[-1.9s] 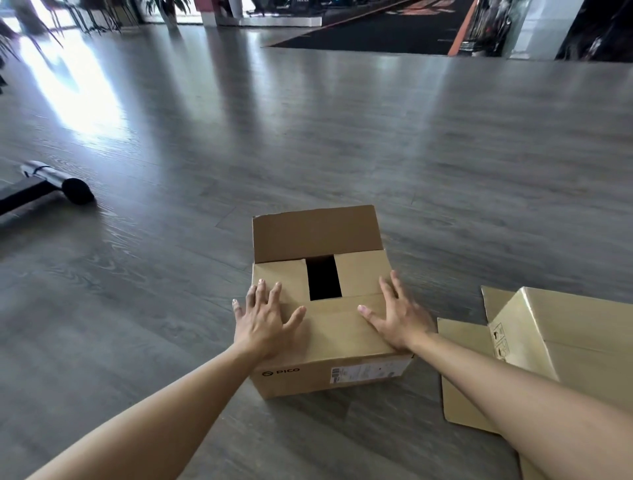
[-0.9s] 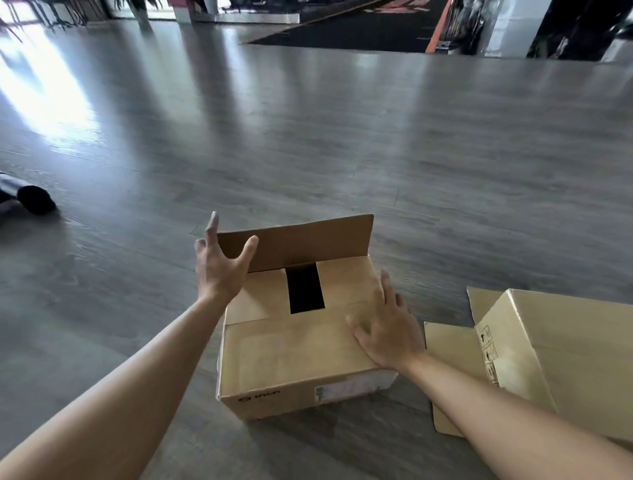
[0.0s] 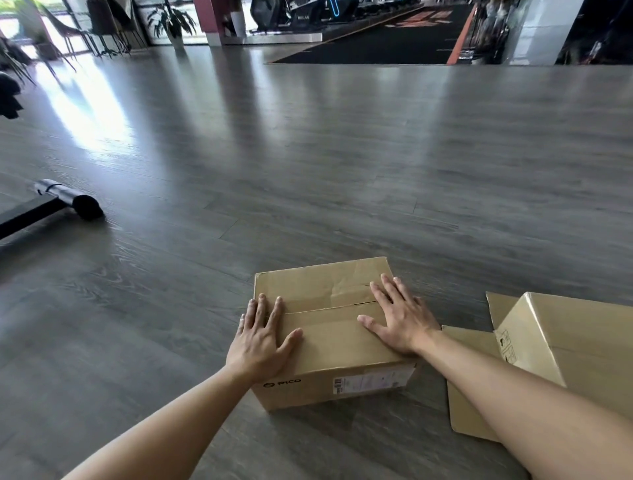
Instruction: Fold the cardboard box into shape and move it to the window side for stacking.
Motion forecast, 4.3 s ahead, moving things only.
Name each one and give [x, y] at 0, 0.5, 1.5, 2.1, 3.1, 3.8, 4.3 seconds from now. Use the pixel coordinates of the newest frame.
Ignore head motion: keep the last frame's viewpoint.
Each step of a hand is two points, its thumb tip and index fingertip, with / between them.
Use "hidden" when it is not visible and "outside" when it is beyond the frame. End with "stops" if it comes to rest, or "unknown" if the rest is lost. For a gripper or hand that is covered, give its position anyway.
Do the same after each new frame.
brown PICO cardboard box: [332, 332] [331, 329] [347, 336] [402, 89] hidden hidden hidden
left hand: [298, 327]/[277, 294] [282, 303]/[272, 297] [295, 313]/[284, 325] [306, 58]/[291, 92] unknown
right hand: [361, 314]/[374, 281] [366, 295]/[376, 280] [379, 294]/[404, 310] [491, 48]/[504, 82] unknown

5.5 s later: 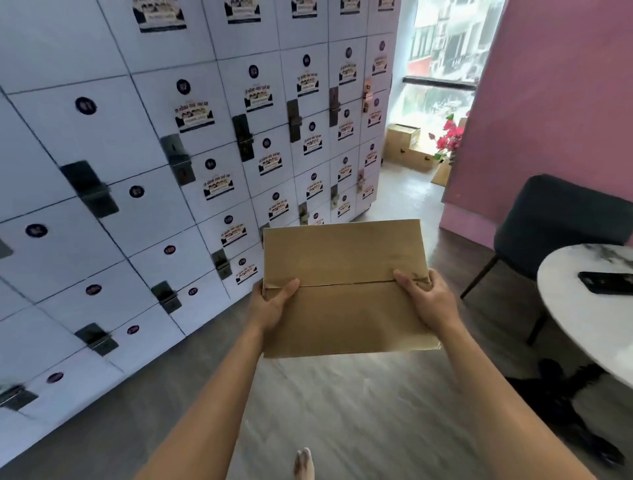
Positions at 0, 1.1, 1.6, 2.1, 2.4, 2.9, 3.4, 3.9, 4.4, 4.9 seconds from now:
brown PICO cardboard box: [347, 288] [400, 142] [412, 118] [422, 101] [424, 96] [433, 86] [435, 77] [434, 81] [437, 93] [435, 113]
left hand: [299, 277]/[273, 276] [381, 128]/[370, 134] [396, 107]/[386, 115] [408, 91]/[400, 95] [410, 89]/[403, 92] [423, 78]/[415, 83] [424, 72]/[417, 78] [426, 74]/[419, 81] [429, 90]/[423, 94] [426, 111]/[421, 114]
right hand: [396, 271]/[407, 273] [427, 128]/[430, 138] [435, 109]/[439, 119] [442, 91]/[443, 101] [441, 87]/[443, 96] [450, 79]/[452, 84] [450, 68]/[450, 78] [446, 75]/[448, 83] [449, 89]/[452, 99] [445, 111]/[447, 118]

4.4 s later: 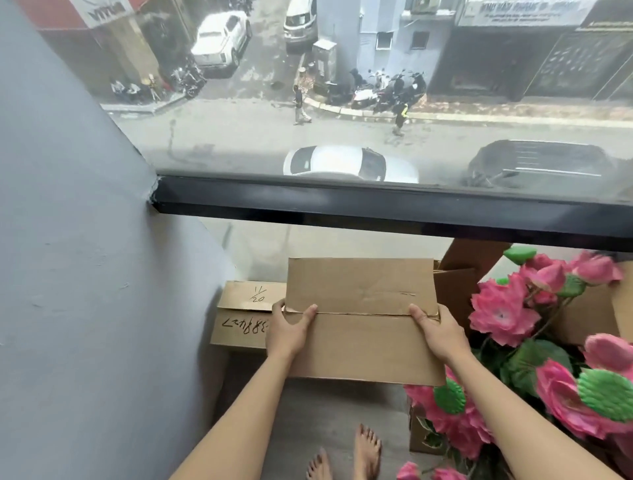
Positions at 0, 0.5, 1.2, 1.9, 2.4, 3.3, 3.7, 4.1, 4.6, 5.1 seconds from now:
brown PICO cardboard box: [364, 320] [360, 318] [356, 332] [354, 332] [346, 330] [345, 324] [345, 324] [345, 324] [345, 324] hidden
left hand: [315, 303]/[287, 299] [320, 303]/[300, 298] [329, 320]/[308, 314] [343, 348]/[337, 314] [331, 346]/[329, 313] [331, 356]/[322, 341] [333, 404]/[323, 385] [390, 475]/[380, 446] outside unknown
right hand: [412, 300]/[423, 304] [387, 296]/[397, 302] [383, 316]/[391, 319] [387, 322]/[395, 324] [377, 328]/[394, 326] [370, 369]/[386, 366] [365, 426]/[381, 420] outside outside unknown

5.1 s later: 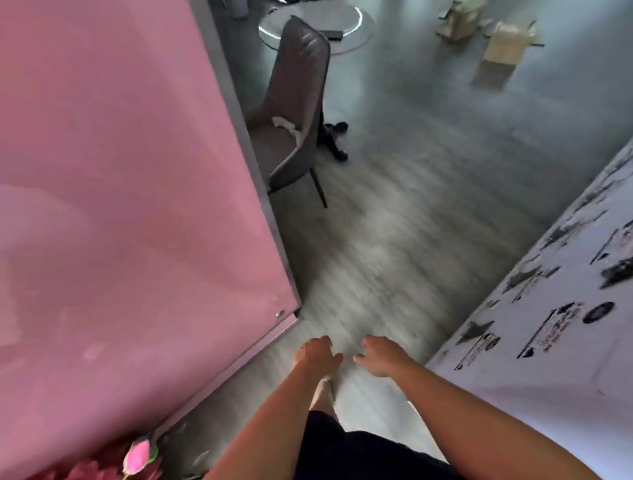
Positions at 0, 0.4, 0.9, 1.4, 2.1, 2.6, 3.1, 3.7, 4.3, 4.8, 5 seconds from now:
left hand: [342, 347]/[329, 340] [358, 258]/[347, 255] [388, 170]/[377, 175] [401, 113]/[393, 118] [439, 48]/[430, 54] [437, 20]/[429, 25] outside/[460, 1] outside outside outside outside
right hand: [356, 350]/[368, 343] [374, 264]/[384, 267] [408, 179]/[415, 183] [418, 116]/[425, 123] [453, 56]/[458, 63] [451, 20]/[455, 28] outside/[479, 5] outside outside outside outside

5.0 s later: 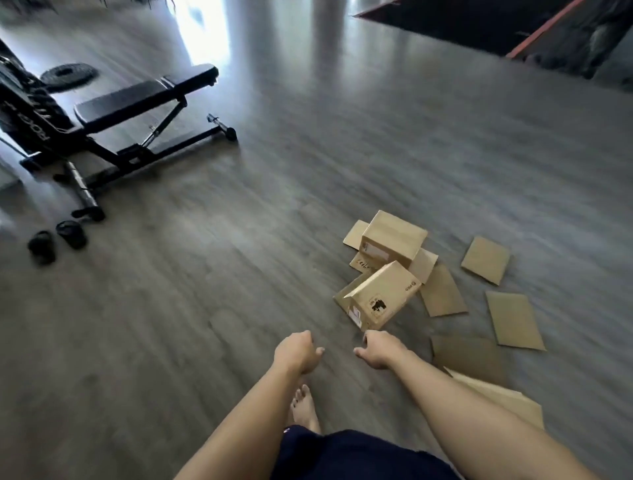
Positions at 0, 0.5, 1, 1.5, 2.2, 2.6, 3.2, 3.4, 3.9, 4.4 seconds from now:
brown cardboard box marked 02/2: [393, 241] [393, 241] [393, 241] [393, 241] [393, 241] [393, 241] [380, 220] [369, 213] [367, 210] [368, 205]
left hand: [320, 340]/[307, 337] [299, 247]/[290, 248] [292, 177]/[286, 181] [325, 155]/[324, 159] [369, 189]/[369, 186] [376, 225]/[379, 216] [368, 204]/[372, 199] [359, 195]/[363, 190] [358, 193]/[357, 184] [360, 184]/[356, 187]
right hand: [351, 342]/[363, 338] [322, 253]/[333, 256] [314, 182]/[323, 188] [341, 162]/[348, 172] [384, 206]/[393, 211] [402, 238]/[415, 242] [392, 218]/[407, 223] [382, 212]/[396, 216] [380, 208]/[395, 217] [382, 202]/[397, 211]

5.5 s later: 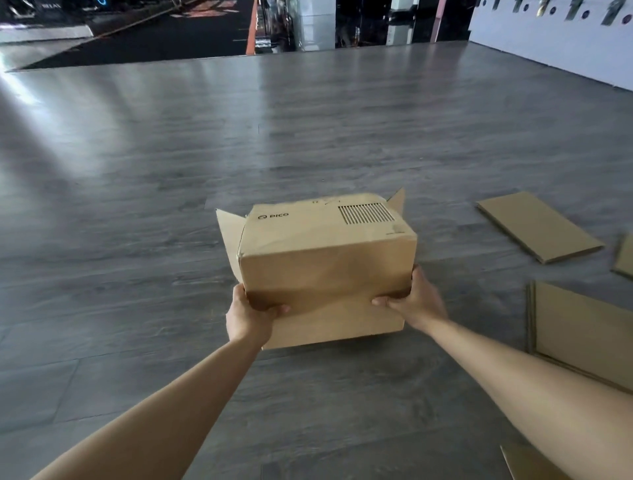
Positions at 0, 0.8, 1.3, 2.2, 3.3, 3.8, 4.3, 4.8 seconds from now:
left hand: [288, 306]/[257, 292] [258, 240]/[252, 262] [258, 250]/[232, 263] [275, 303]/[265, 302] [295, 264]/[272, 238] [301, 267]/[290, 290] [322, 330]/[312, 288] [245, 300]/[222, 307]
right hand: [369, 301]/[398, 270] [374, 242]/[396, 233] [373, 241]/[393, 239] [374, 299]/[387, 302] [359, 255]/[370, 236] [346, 278]/[350, 274] [344, 333]/[350, 287] [344, 327]/[350, 286]

